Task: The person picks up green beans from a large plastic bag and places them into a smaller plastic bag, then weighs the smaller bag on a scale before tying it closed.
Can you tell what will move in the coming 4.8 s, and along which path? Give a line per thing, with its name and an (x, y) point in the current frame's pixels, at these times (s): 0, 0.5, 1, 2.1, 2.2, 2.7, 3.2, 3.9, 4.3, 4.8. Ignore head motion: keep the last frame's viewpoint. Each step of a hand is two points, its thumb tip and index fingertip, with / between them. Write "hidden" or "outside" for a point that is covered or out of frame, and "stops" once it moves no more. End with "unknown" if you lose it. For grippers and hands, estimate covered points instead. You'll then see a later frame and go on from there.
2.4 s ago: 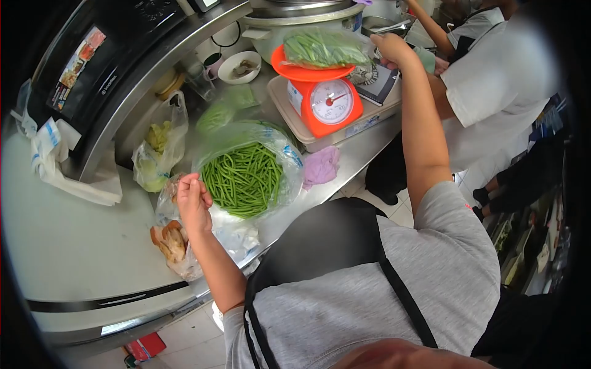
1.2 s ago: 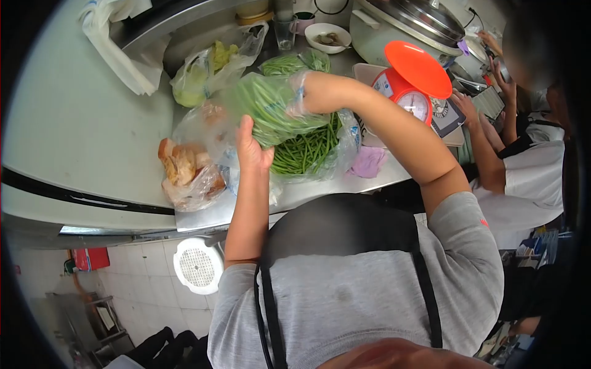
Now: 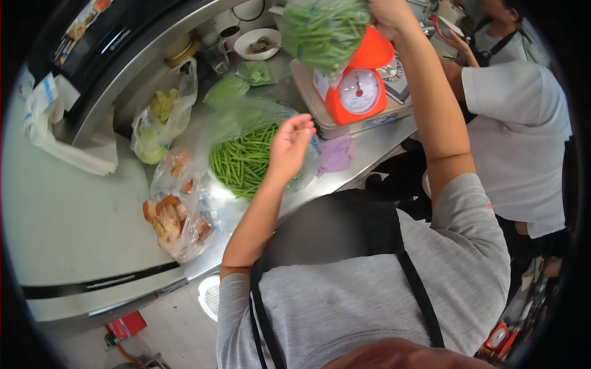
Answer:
small clear plastic bag of green beans: (325, 32) (355, 38) (358, 39) (361, 40) (364, 42) (372, 43) (359, 43) (367, 42) (377, 41) (380, 37)
handful of green beans: hidden hidden hidden hidden hidden hidden hidden hidden (421, 31) (441, 34)
left hand: (304, 128)/(303, 117) (319, 134)/(306, 126) (317, 129)/(306, 124) (337, 31)/(323, 31) (336, 32)/(320, 33) (332, 33)/(312, 31) (326, 37)/(309, 34) (332, 38)/(312, 33) (332, 32)/(310, 31) (321, 29)/(295, 23)
right hand: outside (389, 17)/(384, 20) (398, 23)/(391, 27) (391, 32)/(384, 32) (395, 39)/(388, 39) (429, 43)/(422, 43) (365, 49)/(370, 49) (387, 39)/(390, 39) (430, 42)/(420, 29) (456, 48)/(444, 32)

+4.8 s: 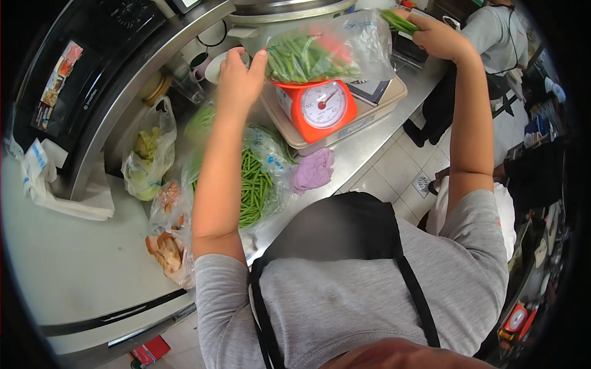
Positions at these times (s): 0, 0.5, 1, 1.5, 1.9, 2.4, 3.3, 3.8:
small clear plastic bag of green beans: (316, 55) (316, 55) (310, 55) (223, 141) (236, 200) (230, 189) (254, 218) (256, 242)
handful of green beans: (399, 22) (247, 104) hidden hidden hidden hidden hidden hidden
left hand: (263, 54)/(240, 52) (172, 67)/(167, 65) (159, 168)/(157, 158) (173, 189)/(153, 155) (210, 190)/(215, 191) (204, 189)/(205, 192) (279, 227)/(280, 221) (262, 214)/(264, 214)
right hand: (418, 35)/(402, 19) (294, 113)/(271, 93) (354, 29)/(369, 26) (147, 107)/(153, 89) (213, 180)/(206, 166) (228, 170)/(223, 160) (243, 226)/(247, 228) (259, 211)/(252, 207)

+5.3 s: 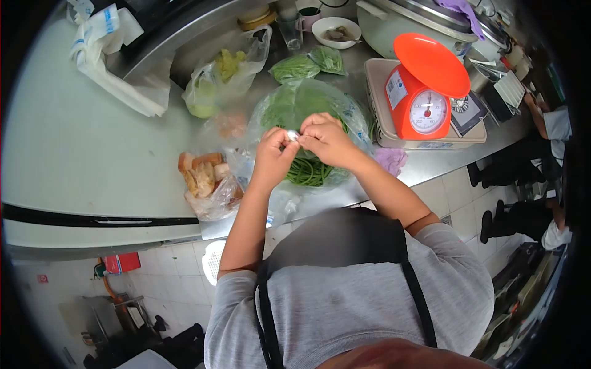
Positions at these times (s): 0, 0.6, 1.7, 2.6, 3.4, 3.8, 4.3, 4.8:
small clear plastic bag of green beans: (303, 157) (326, 178) (305, 183) (323, 65) stops
small clear plastic bag: hidden hidden hidden hidden hidden hidden (283, 202) (281, 158)
left hand: (296, 143)/(292, 144) (314, 165)/(312, 160) (299, 155)/(292, 148) (300, 49)/(298, 51) (271, 207)/(254, 192) (277, 213)/(262, 188) (263, 207)/(250, 193) (259, 196)/(249, 177)
right hand: (301, 142)/(308, 144) (313, 158)/(312, 151) (294, 140)/(296, 140) (369, 138)/(369, 133) (362, 147)/(359, 139) (381, 167)/(382, 162) (340, 193)/(337, 176) (290, 130)/(290, 132)

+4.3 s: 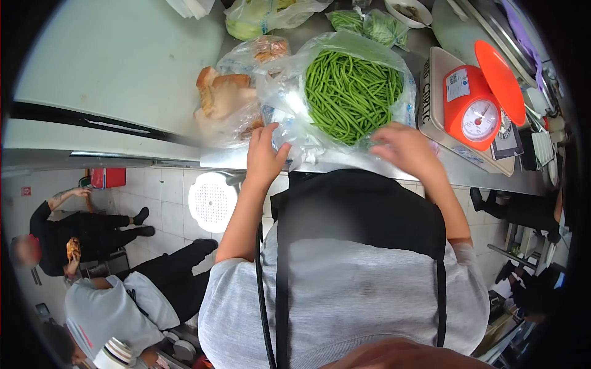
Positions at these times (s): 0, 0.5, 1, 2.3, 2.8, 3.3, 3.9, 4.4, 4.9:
small clear plastic bag: (309, 148) (336, 95) (371, 95) (321, 131) (331, 129) (315, 123) (303, 108) (314, 114) (299, 106)
left hand: (285, 147)/(275, 126) (284, 133)/(280, 108) (360, 73)/(358, 45) (314, 110)/(312, 99) (326, 115)/(317, 109) (303, 106)/(296, 101) (283, 107)/(280, 100) (292, 100)/(290, 98) (289, 96)/(289, 101)
right hand: (377, 159)/(379, 140) (359, 69)/(357, 71) (382, 65)/(385, 67) (334, 125)/(335, 125) (334, 114)/(338, 116) (334, 114)/(346, 113) (375, 114)/(376, 107) (351, 102)/(348, 79) (358, 90)/(356, 80)

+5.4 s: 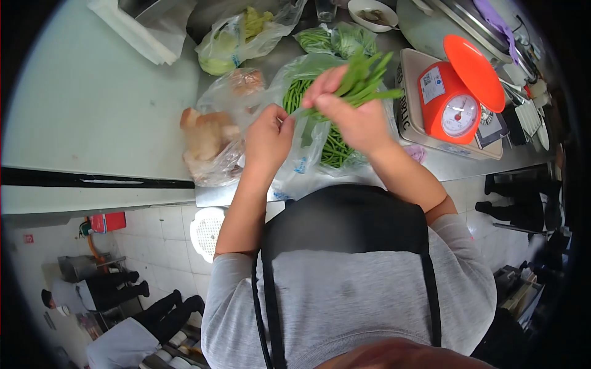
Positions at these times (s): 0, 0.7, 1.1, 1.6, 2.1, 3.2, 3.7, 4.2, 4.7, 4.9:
small clear plastic bag: (303, 148) (311, 162) (277, 151) (275, 155) (280, 155) (286, 166) (287, 142) (291, 136) (282, 139) (281, 141)
handful of green beans: (358, 85) (310, 145) (292, 168) (289, 171) (288, 173) hidden hidden hidden hidden hidden
handful of green beans: hidden hidden hidden hidden (341, 92) (285, 145) hidden hidden hidden hidden
left hand: (288, 118)/(282, 121) (303, 141)/(300, 147) (234, 127)/(234, 130) (236, 137)/(237, 141) (243, 134)/(243, 138) (283, 118)/(283, 123) (254, 117)/(254, 119) (264, 119)/(263, 123) (244, 126)/(245, 131) (240, 130)/(239, 133)
right hand: (316, 103)/(317, 89) (283, 156)/(280, 157) (330, 142)/(326, 129) (335, 120)/(333, 95) (328, 105)/(327, 95) (286, 150)/(275, 136) (303, 117)/(297, 111) (351, 125)/(344, 100) (344, 117)/(337, 86) (344, 111)/(340, 93)

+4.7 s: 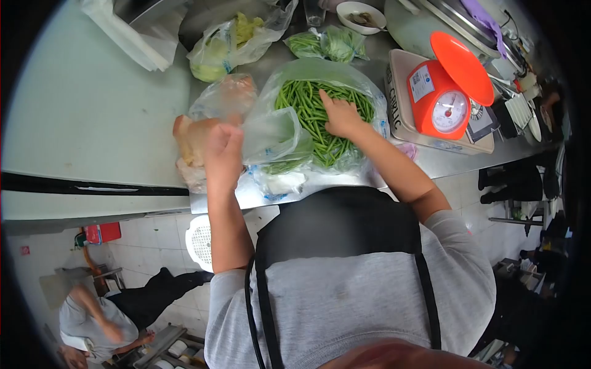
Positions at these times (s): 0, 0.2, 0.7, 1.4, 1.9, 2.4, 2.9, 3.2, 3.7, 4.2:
small clear plastic bag: (275, 141) (274, 143) (276, 142) (275, 142) (279, 141) (276, 141) (276, 156) (308, 156) (264, 145) (275, 135)
handful of green beans: hidden hidden hidden (333, 100) (330, 110) (339, 88) (271, 125) hidden hidden hidden
left hand: (238, 130)/(239, 134) (233, 133)/(233, 137) (236, 131)/(236, 137) (241, 132)/(241, 136) (246, 124)/(248, 128) (245, 122)/(246, 127) (257, 110)/(258, 117) (295, 120)/(294, 123) (225, 119)/(226, 122) (244, 111)/(245, 115)
right hand: (335, 119)/(327, 89) (335, 113)/(330, 95) (331, 117)/(321, 89) (321, 114)/(322, 98) (318, 118)/(320, 100) (323, 103)/(321, 94) (274, 138)/(266, 127) (270, 148)/(264, 138) (306, 112)/(300, 111) (291, 77)/(283, 72)

